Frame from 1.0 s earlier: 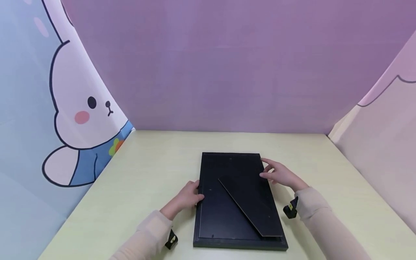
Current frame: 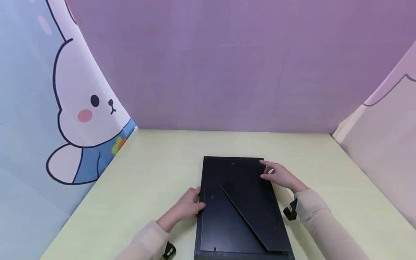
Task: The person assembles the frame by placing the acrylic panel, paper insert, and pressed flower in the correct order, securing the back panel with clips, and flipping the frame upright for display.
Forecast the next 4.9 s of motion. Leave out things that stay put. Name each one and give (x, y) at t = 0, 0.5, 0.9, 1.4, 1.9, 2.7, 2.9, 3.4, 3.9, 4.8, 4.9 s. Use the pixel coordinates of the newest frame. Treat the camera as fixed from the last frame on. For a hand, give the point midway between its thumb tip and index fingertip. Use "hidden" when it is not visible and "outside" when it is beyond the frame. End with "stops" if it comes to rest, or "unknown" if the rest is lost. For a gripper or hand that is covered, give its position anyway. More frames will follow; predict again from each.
left hand: (204, 197) (204, 198) (204, 198) (202, 197) (202, 197) (201, 196) (201, 196) (205, 191) (207, 172) (217, 164) (217, 165)

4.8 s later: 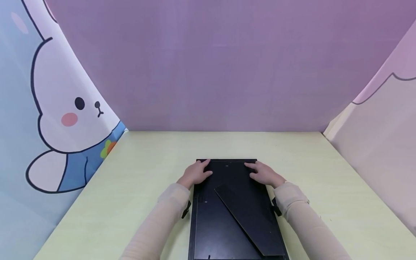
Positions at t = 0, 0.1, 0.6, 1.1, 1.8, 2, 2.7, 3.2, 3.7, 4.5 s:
left hand: (209, 166) (210, 166) (211, 167) (211, 167) (212, 167) (212, 168) (204, 166) (197, 172) (197, 185) (199, 193)
right hand: (247, 168) (247, 169) (247, 169) (247, 168) (246, 168) (246, 169) (247, 169) (251, 169) (255, 171) (258, 189)

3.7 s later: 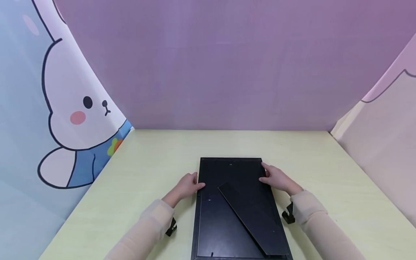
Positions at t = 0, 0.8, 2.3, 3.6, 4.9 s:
black picture frame: (235, 204) (235, 203) (235, 194) (234, 163) (234, 152)
left hand: (201, 184) (203, 191) (196, 172) (190, 145) (188, 145)
right hand: (260, 170) (262, 188) (272, 171) (277, 143) (277, 142)

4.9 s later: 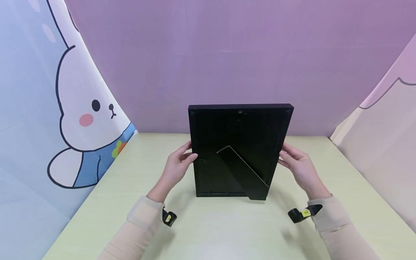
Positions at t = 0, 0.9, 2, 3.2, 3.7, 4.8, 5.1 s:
black picture frame: (237, 155) (235, 150) (235, 148) (235, 147) (236, 146) stops
left hand: (193, 148) (193, 147) (196, 149) (197, 154) (199, 156) (201, 158) (202, 159)
right hand: (278, 146) (274, 162) (264, 183) (263, 197) (264, 202) (266, 207) (267, 207)

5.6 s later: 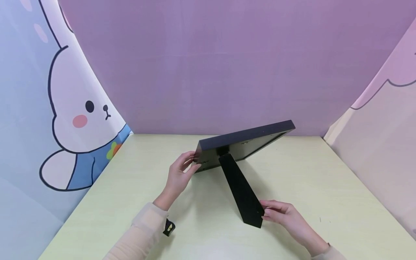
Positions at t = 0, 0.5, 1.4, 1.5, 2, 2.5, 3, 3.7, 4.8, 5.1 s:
left hand: (197, 160) (196, 162) (196, 163) (196, 163) (195, 162) (196, 162) (196, 165) (201, 170) (208, 181) (202, 184)
right hand: (263, 208) (264, 204) (287, 161) (290, 154) (293, 134) (289, 132) (288, 129) (288, 124) stops

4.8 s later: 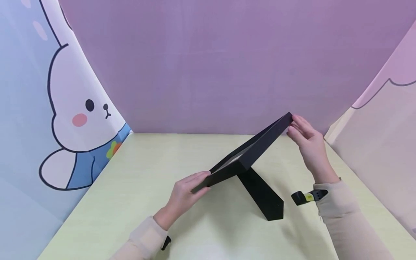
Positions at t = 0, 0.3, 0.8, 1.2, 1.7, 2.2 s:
left hand: (209, 182) (202, 184) (198, 186) (199, 188) (203, 195) (207, 203)
right hand: (291, 122) (289, 124) (266, 134) (268, 134) (272, 132) (276, 130)

